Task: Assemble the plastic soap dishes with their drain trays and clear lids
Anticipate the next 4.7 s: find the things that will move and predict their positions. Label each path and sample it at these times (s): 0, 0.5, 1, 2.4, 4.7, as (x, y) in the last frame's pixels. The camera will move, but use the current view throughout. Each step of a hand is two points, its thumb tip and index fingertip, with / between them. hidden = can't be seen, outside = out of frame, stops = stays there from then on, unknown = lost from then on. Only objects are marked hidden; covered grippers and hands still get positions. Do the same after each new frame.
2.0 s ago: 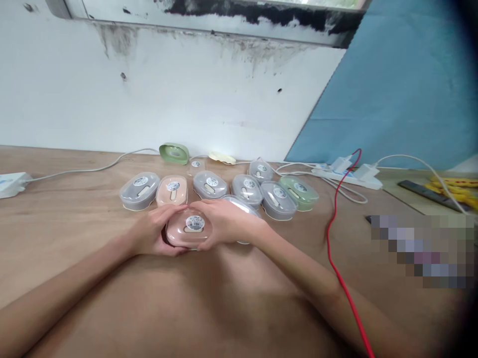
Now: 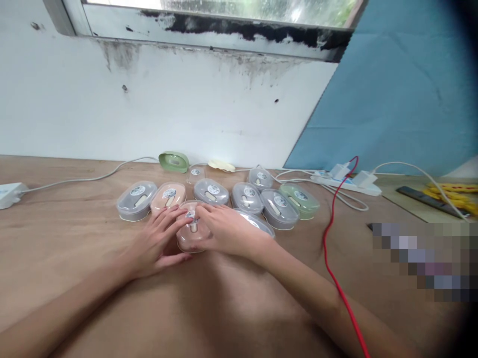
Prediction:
pink soap dish body: (194, 229) (183, 220) (182, 206) stops
green soap dish body: (174, 162) (174, 162) (174, 162) (174, 162) (183, 154)
cream drain tray: (221, 165) (221, 165) (221, 165) (214, 215) (216, 248)
clear lid with sticker: (193, 223) (183, 213) (182, 200) stops
left hand: (187, 249)/(194, 220) (180, 234)/(182, 215) (201, 173)/(188, 183) (189, 235)/(202, 236) (179, 161)/(179, 157)
right hand: (188, 242)/(192, 225) (207, 212)/(205, 195) (209, 204)/(205, 196) (266, 170)/(247, 186) unknown

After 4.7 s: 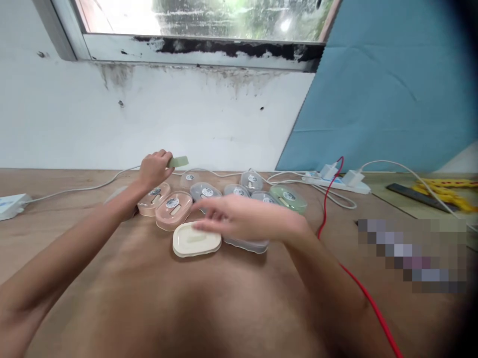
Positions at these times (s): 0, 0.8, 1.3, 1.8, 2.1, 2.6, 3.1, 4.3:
green soap dish body: (175, 162) (196, 230) (193, 236) (187, 245) (186, 249) (185, 251) (188, 246) (185, 245)
cream drain tray: (196, 240) (196, 240) (192, 253) (188, 268) (187, 270) hidden hidden hidden
left hand: (172, 169)/(172, 164) (184, 249)/(181, 217) (185, 256)/(189, 233) (182, 266)/(190, 227) (182, 270)/(190, 229) (180, 269)/(194, 228) (184, 264)/(196, 228) (197, 177)/(192, 173)

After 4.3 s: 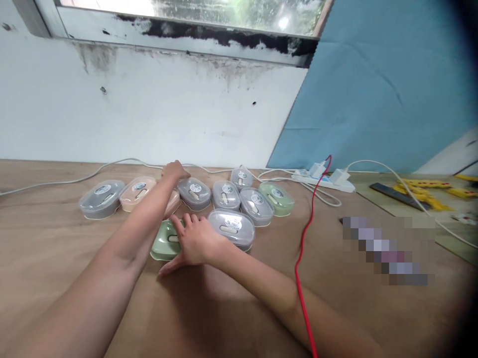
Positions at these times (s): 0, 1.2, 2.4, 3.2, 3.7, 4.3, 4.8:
green soap dish body: (167, 242) (174, 243) (176, 238) (178, 239) (178, 239) (178, 242) (161, 225)
clear lid with sticker: (181, 174) (165, 228) (175, 232) (174, 233) (177, 232) (178, 217) (200, 223)
left hand: (186, 171)/(181, 167) (164, 247)/(160, 214) (166, 254)/(171, 220) (159, 241)/(160, 202) (162, 241)/(161, 199) (169, 258)/(170, 216) (151, 238)/(153, 213)

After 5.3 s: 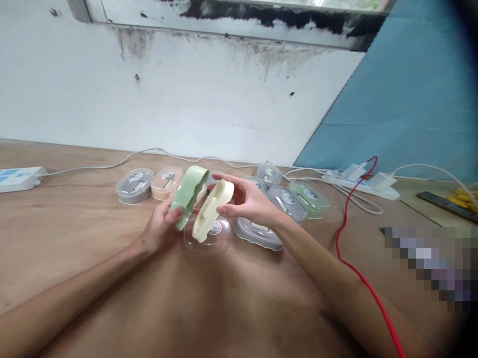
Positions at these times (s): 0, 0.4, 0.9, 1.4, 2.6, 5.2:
pink soap dish body: (191, 194) (191, 194) (191, 194) (184, 189) (201, 190) (178, 194)
green soap dish body: (189, 195) (204, 225) (222, 234) (219, 215) (220, 212) (227, 217)
cream drain tray: (212, 210) (230, 210) (195, 224) stops
clear lid with sticker: (190, 189) (190, 189) (190, 189) (183, 184) hidden (135, 269)
left hand: (187, 213)/(192, 203) (192, 243)/(197, 200) (192, 227)/(197, 196) (185, 200)/(182, 187) (190, 215)/(184, 212) (176, 178)/(169, 171)
right hand: (215, 217)/(207, 180) (234, 234)/(214, 203) (217, 213)/(210, 200) (219, 236)/(202, 197) (204, 196)/(207, 169) (217, 193)/(217, 176)

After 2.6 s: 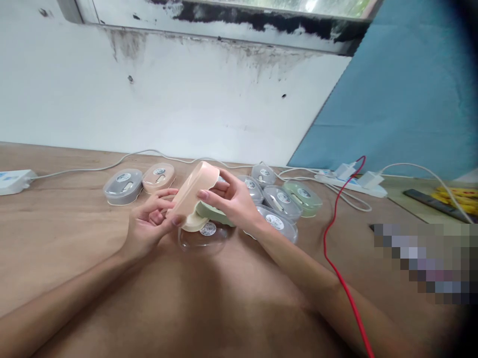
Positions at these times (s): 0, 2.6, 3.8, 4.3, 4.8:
pink soap dish body: (194, 191) (174, 193) stops
green soap dish body: (214, 213) (222, 217) (226, 220) stops
pink soap dish body: (158, 177) (160, 178) (154, 178) (154, 186) (154, 186)
grey soap dish body: (123, 187) (123, 187) (123, 187) (112, 182) (148, 168)
clear lid with sticker: (123, 181) (123, 181) (123, 181) (115, 172) (160, 159)
left hand: (184, 216)/(178, 213) (171, 179)/(164, 172) (164, 183)/(155, 163) (142, 177)/(127, 159) (178, 170)/(185, 144)
right hand: (196, 196)/(201, 170) (212, 194)/(212, 177) (194, 196)/(206, 168) (186, 186)/(195, 166) (186, 164)/(187, 160)

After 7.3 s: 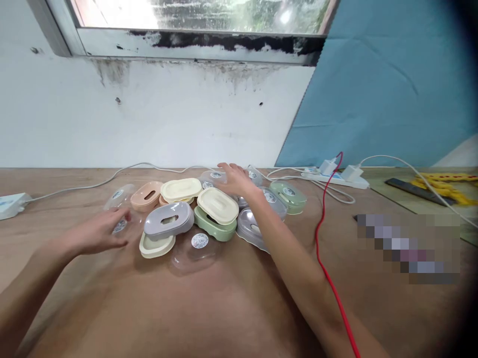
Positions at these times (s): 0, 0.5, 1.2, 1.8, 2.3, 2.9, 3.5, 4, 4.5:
clear lid with sticker: (207, 186) (207, 186) (205, 184) (170, 180) hidden hidden hidden hidden hidden
grey soap dish body: hidden hidden hidden (203, 187) (201, 185) (208, 163) (189, 165) (187, 179) (187, 178)
clear lid with sticker: (215, 177) (216, 173) (207, 204) (204, 207) stops
cream drain tray: hidden hidden hidden hidden hidden (211, 169) (208, 186) (203, 191) (204, 192)
left hand: (126, 239)/(125, 227) (199, 188)/(193, 177) (204, 193)/(210, 175) (170, 199)/(164, 182) (198, 194)/(201, 179) (205, 166)/(204, 174) (192, 171)/(185, 175) (194, 186)/(183, 183) (194, 183)/(184, 171)
right hand: (215, 183)/(215, 169) (215, 175)/(225, 173) (214, 223)/(206, 194) (218, 189)/(210, 176) (207, 193)/(199, 182) (220, 157)/(224, 155) (211, 171)/(206, 173) (209, 186)/(216, 186) (223, 203)/(232, 186)

